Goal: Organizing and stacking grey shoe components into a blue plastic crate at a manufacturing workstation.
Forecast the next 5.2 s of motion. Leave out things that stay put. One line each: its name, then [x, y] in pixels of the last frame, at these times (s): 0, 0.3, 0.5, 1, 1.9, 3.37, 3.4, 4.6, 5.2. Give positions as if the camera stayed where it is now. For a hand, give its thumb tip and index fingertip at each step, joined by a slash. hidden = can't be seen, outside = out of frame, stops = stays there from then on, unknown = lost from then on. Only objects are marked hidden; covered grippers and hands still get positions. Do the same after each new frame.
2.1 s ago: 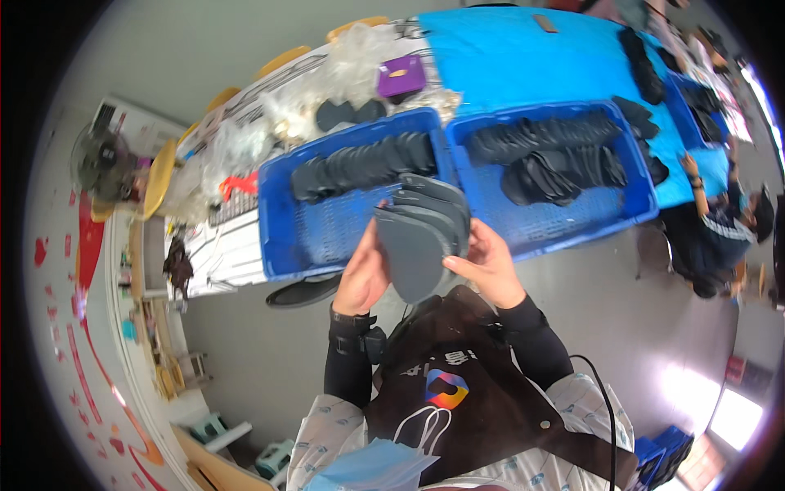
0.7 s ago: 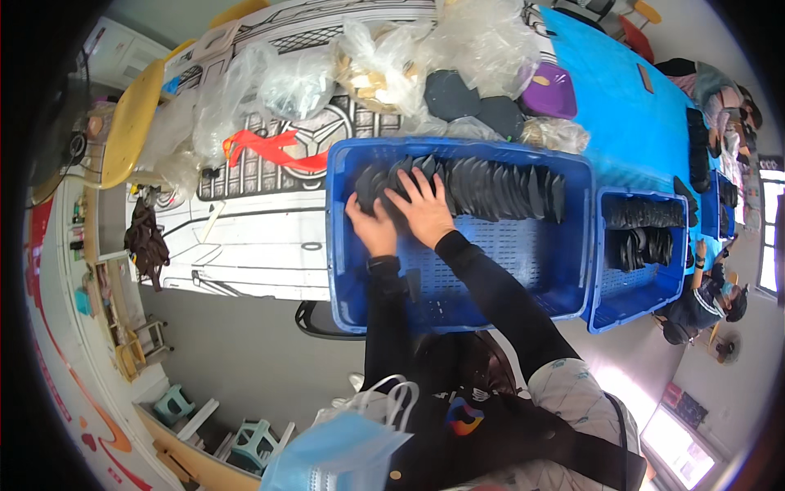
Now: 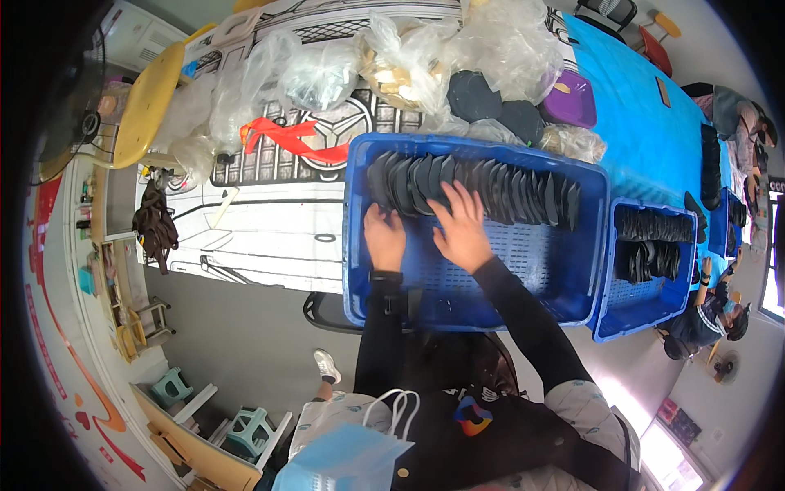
left hand: [391, 208]/[380, 199] [373, 195]/[381, 164] [363, 192]/[373, 163] [375, 183]/[389, 159] [404, 214]/[422, 197] [369, 187]/[387, 170] [369, 187]/[386, 171] [408, 178]/[402, 172] [431, 175]/[423, 166]
right hand: [440, 227]/[432, 199] [509, 270]/[507, 254] [527, 289]/[526, 278] [535, 299]/[535, 291] stops

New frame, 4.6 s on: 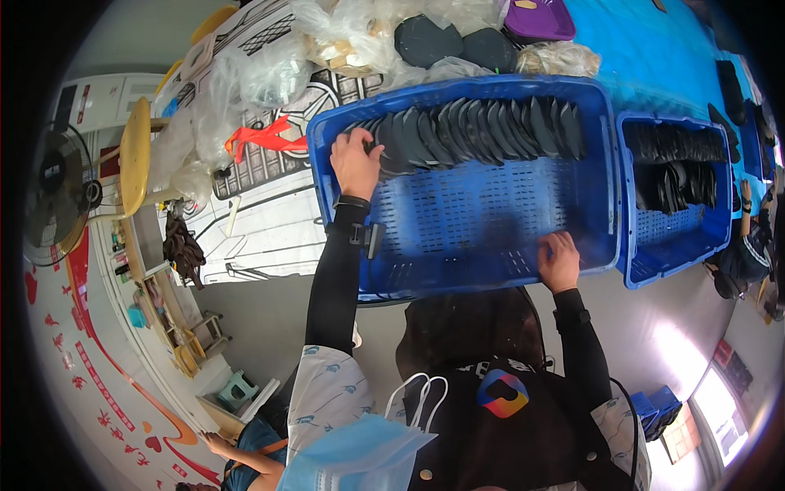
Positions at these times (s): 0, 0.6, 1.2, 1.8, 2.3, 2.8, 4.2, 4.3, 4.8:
left hand: [381, 143]/[372, 139] [405, 133]/[394, 126] [422, 138]/[401, 122] [421, 126]/[418, 123] [440, 127]/[421, 119] [439, 134]/[422, 117] [410, 124]/[400, 109] [400, 133]/[393, 120] [387, 144]/[382, 129]
right hand: [546, 242]/[544, 239] [546, 242]/[544, 240] [543, 244]/[542, 241] [542, 245]/[540, 242] [532, 231]/[530, 226] [467, 164]/[476, 164] [452, 166]/[468, 146] [459, 166]/[475, 149] [473, 167]/[491, 153]

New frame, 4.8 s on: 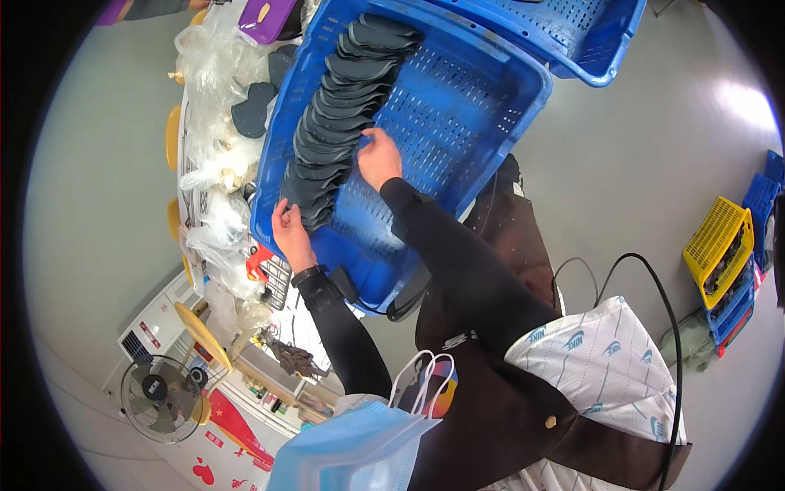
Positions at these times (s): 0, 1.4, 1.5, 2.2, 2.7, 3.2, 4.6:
left hand: [293, 204]/[284, 198] [300, 189]/[292, 179] [300, 188]/[292, 179] [300, 187]/[293, 179] [302, 186]/[295, 177] [302, 189]/[295, 181] [337, 256]/[328, 236]
right hand: [360, 148]/[362, 123] [378, 111]/[380, 91] [379, 110]/[381, 90] [385, 94]/[389, 69] [387, 86]/[392, 62] [393, 82]/[405, 54] [530, 159]/[516, 146]

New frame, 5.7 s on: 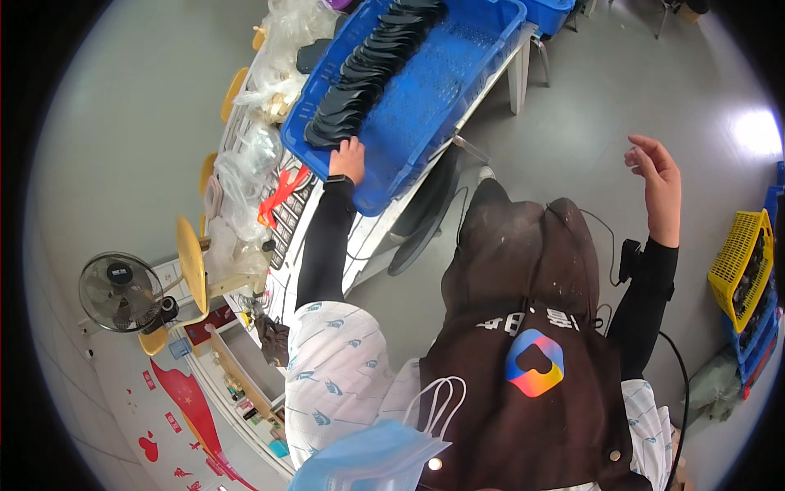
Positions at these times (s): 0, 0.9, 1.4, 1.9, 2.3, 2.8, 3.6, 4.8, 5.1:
left hand: [356, 156]/[356, 146] [362, 138]/[360, 127] [362, 127]/[360, 117] [372, 113]/[371, 104] [383, 106]/[384, 96] [383, 103]/[382, 93] [389, 93]/[387, 84] [406, 70]/[404, 62] [412, 65]/[411, 56]
right hand: [639, 147]/[630, 137] [631, 164]/[623, 155] [628, 160]/[620, 152] [628, 163]/[621, 155] [625, 165]/[619, 156] [620, 161]/[615, 152] [621, 154]/[615, 147] [631, 160]/[625, 153] [639, 168]/[633, 161]

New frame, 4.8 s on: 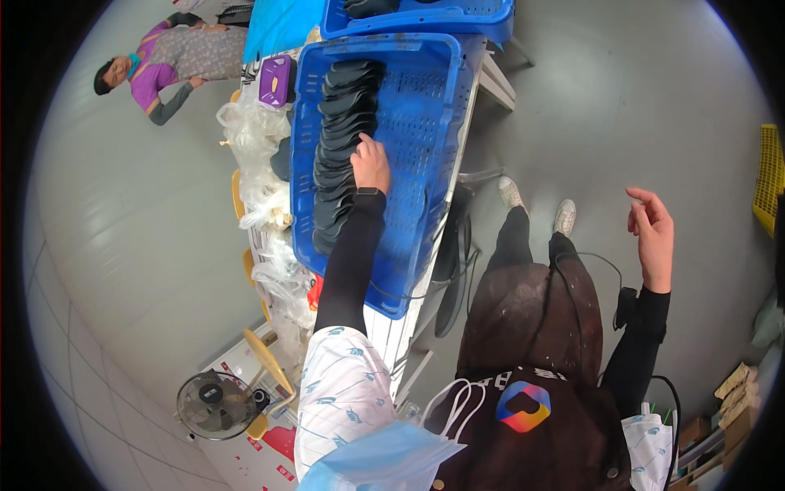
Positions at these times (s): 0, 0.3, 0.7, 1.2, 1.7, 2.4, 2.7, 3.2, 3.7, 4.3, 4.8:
left hand: [375, 151]/[370, 142] [379, 142]/[373, 133] [384, 132]/[379, 119] [384, 124]/[380, 117] [382, 118]/[376, 104] [388, 100]/[381, 88] [389, 96]/[383, 85] [391, 85]/[386, 76] [407, 100]/[394, 82] outside/[428, 5] outside/[425, 10]
right hand: [635, 199]/[627, 189] [646, 203]/[639, 192] [641, 196]/[634, 187] [643, 190]/[638, 172] [648, 179]/[640, 166] [631, 157]/[623, 144] [631, 155]/[623, 143] [637, 151]/[629, 141] [630, 69]/[614, 13] outside outside

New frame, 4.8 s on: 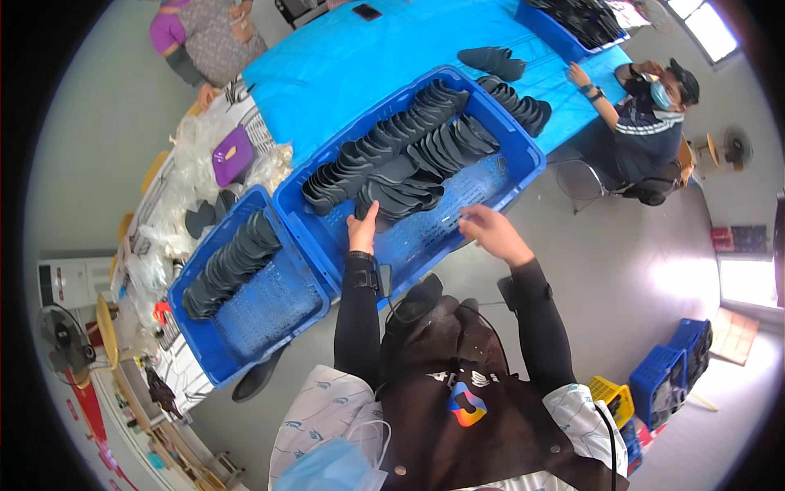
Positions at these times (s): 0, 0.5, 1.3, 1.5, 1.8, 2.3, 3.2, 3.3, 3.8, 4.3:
stack of curved grey shoe pieces: [392, 199] [382, 203] [367, 202] [364, 187] [362, 167] [393, 216] [389, 211] stops
left hand: [375, 200]/[353, 209] [379, 199]/[358, 207] [373, 213]/[353, 213] [374, 203]/[334, 197] [378, 200]/[327, 176] [377, 207]/[355, 207] [390, 316]/[379, 306] [385, 314]/[375, 301] [326, 344]/[315, 317] [151, 266]/[157, 267]
right hand: [458, 220]/[459, 211] [404, 219]/[414, 192] [391, 212]/[378, 181] [389, 207]/[372, 156] [387, 197]/[380, 135] [377, 188]/[374, 153] [464, 250]/[447, 233] [447, 250]/[433, 226] [418, 290]/[415, 261] [169, 208]/[186, 199]

